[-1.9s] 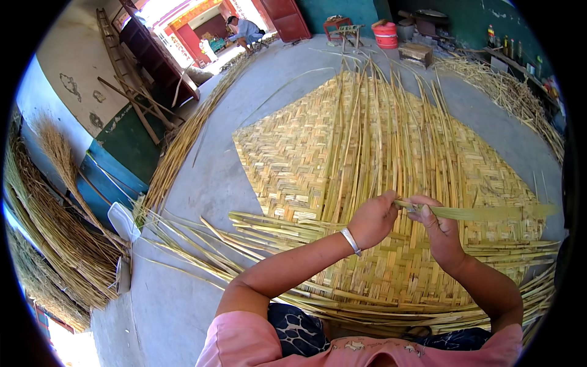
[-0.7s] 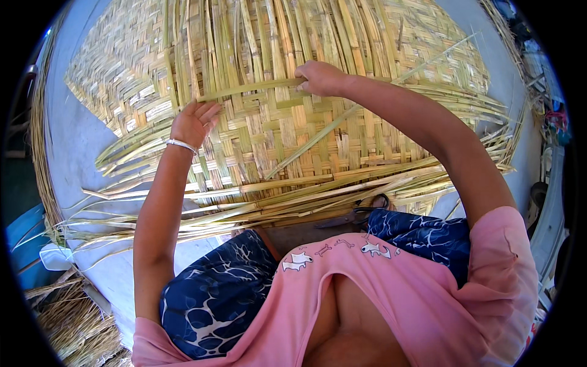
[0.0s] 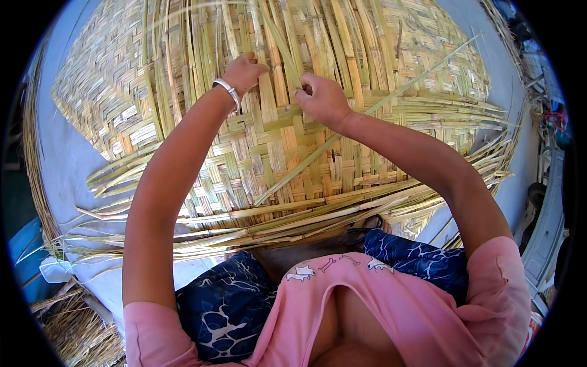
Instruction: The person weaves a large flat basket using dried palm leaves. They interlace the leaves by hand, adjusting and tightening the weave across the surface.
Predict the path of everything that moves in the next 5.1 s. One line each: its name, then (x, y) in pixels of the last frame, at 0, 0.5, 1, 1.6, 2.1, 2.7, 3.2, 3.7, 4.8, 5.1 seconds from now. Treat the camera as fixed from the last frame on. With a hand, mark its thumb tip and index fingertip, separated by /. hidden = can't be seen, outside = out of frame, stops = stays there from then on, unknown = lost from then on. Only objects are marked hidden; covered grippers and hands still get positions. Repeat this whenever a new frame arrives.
long green leaf strip: (281, 44) (294, 54) (238, 82) (225, 111) (215, 102) (237, 63) (242, 61) (231, 96) (227, 78) (220, 82)
left hand: (270, 66)/(264, 65) (283, 79)/(270, 76) (208, 75)/(210, 63) (183, 125)/(183, 119) (186, 104)/(188, 98) (232, 82)/(221, 83) (233, 84)/(228, 86) (226, 82)/(226, 82) (215, 76)/(216, 82) (205, 73)/(206, 83)
right hand: (300, 93)/(305, 93) (297, 93)/(300, 92) (297, 102)/(292, 97) (293, 100)/(290, 98) (246, 107)/(252, 106) (252, 102)/(260, 99) (253, 100)/(262, 98) (250, 108)/(243, 103) (253, 111)/(249, 107) (253, 110)/(248, 105)

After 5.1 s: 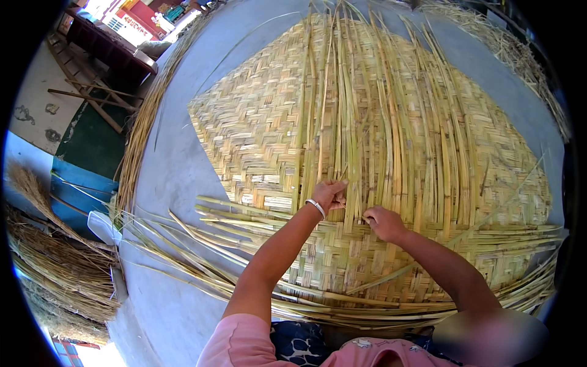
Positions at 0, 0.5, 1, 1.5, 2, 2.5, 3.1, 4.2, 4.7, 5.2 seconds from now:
long green leaf strip: (353, 191) (340, 215) (319, 221) (319, 217) (335, 213) (354, 180) (366, 191) (387, 155) (388, 158) (451, 284)
left hand: (345, 179)/(342, 187) (328, 182)/(324, 191) (284, 187)/(285, 195) (260, 182)/(264, 188) (307, 190)/(311, 193) (347, 163)/(346, 166) (359, 175)/(342, 164) (407, 184)/(410, 182) (398, 186)/(398, 187) (416, 269)/(424, 252)
right hand: (370, 221)/(367, 216) (369, 221)/(366, 218) (369, 221)/(366, 219) (367, 219)/(365, 217) (365, 221)/(367, 218) (372, 216)/(376, 215) (375, 220)/(374, 214) (368, 233)/(367, 225) (366, 235)/(364, 228) (363, 234)/(363, 228)

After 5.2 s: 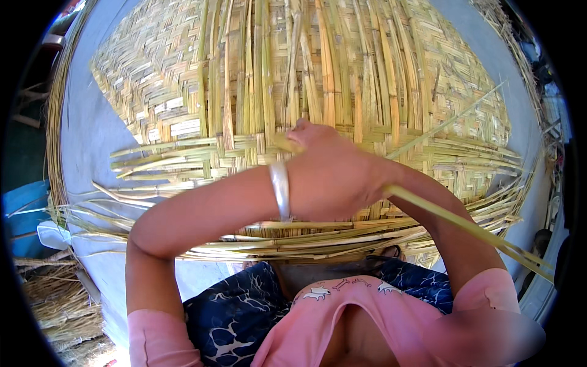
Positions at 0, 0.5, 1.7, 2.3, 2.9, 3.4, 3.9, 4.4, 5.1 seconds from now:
long green leaf strip: (413, 199) (280, 82) (293, 96) (285, 109) (225, 115) (240, 130) (269, 129) (272, 129) (238, 135)
left hand: (366, 184)/(373, 160) (262, 65)/(258, 85) (277, 94)/(273, 95) (271, 94)/(267, 90) (160, 108)/(163, 102) (215, 125)/(212, 114) (249, 120)/(243, 119) (252, 126)/(243, 126) (217, 137)/(212, 139)
right hand: (285, 147)/(285, 139) (294, 126)/(295, 122) (299, 132)/(299, 129) (291, 125)/(284, 121) (286, 126)/(284, 124) (287, 129)/(288, 125) (314, 130)/(299, 120) (310, 133)/(294, 123) (280, 144)/(268, 134)

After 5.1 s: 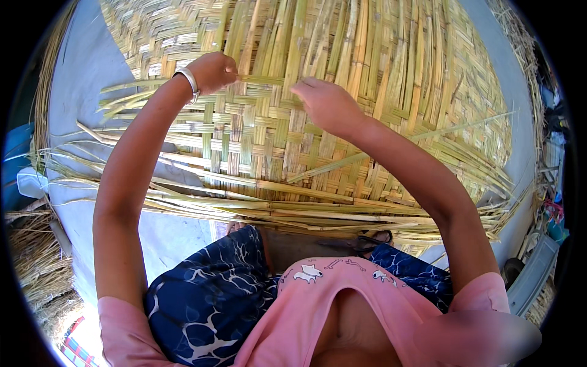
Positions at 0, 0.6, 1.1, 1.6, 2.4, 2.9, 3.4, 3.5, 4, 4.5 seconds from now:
long green leaf strip: (261, 80) (245, 74) (262, 26) (272, 36) (260, 60) (237, 81) (202, 78) (199, 74) (216, 53) (222, 46)
left hand: (237, 77)/(229, 79) (223, 63)/(224, 61) (262, 50)/(253, 44) (266, 56)/(260, 52) (247, 52)/(251, 45) (226, 74)/(226, 69) (183, 80)/(183, 74) (181, 79)/(181, 73) (216, 60)/(215, 61) (222, 58)/(223, 56)
right hand: (306, 100)/(295, 87) (266, 81)/(271, 80) (271, 74)/(277, 76) (272, 75)/(278, 73) (270, 85)/(268, 78) (274, 89)/(271, 80) (242, 89)/(240, 85) (224, 81)/(226, 76) (224, 70)/(231, 69) (228, 69)/(237, 68)

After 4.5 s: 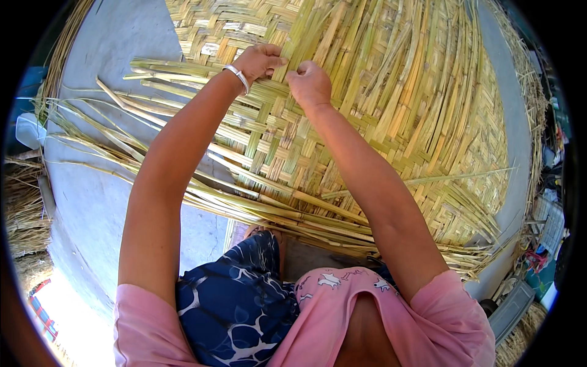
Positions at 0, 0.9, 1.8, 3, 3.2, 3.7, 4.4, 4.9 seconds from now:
long green leaf strip: (293, 50) (207, 55) (260, 82) stops
pale yellow leaf strip: hidden hidden (368, 83) (394, 84) (395, 77) (394, 92) (383, 66) (405, 87)
left hand: (285, 61)/(285, 60) (270, 73)/(261, 70) (352, 116)/(341, 118) (348, 113)/(341, 117) (351, 114)/(343, 117) (349, 113)/(341, 117) (352, 116)/(338, 116) (344, 108)/(340, 116)
right hand: (290, 74)/(297, 76) (305, 112)/(293, 91) (369, 54)/(366, 66) (393, 92)/(386, 92) (393, 81)/(387, 82) (392, 98)/(385, 100) (379, 65)/(372, 67) (411, 96)/(404, 98)

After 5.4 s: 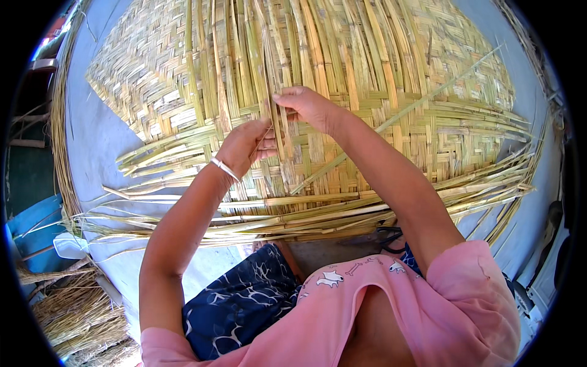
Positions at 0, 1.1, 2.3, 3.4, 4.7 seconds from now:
pale yellow leaf strip: (272, 78) (256, 98) (249, 63) (270, 93) (278, 70)
left hand: (264, 115)/(277, 124) (265, 155)/(258, 155) (261, 146)/(263, 156) (283, 143)/(290, 145) (275, 118)/(277, 107)
right hand: (273, 95)/(269, 101) (254, 129)/(261, 124) (254, 127)/(262, 124) (266, 124)/(279, 120) (270, 88)/(280, 84)

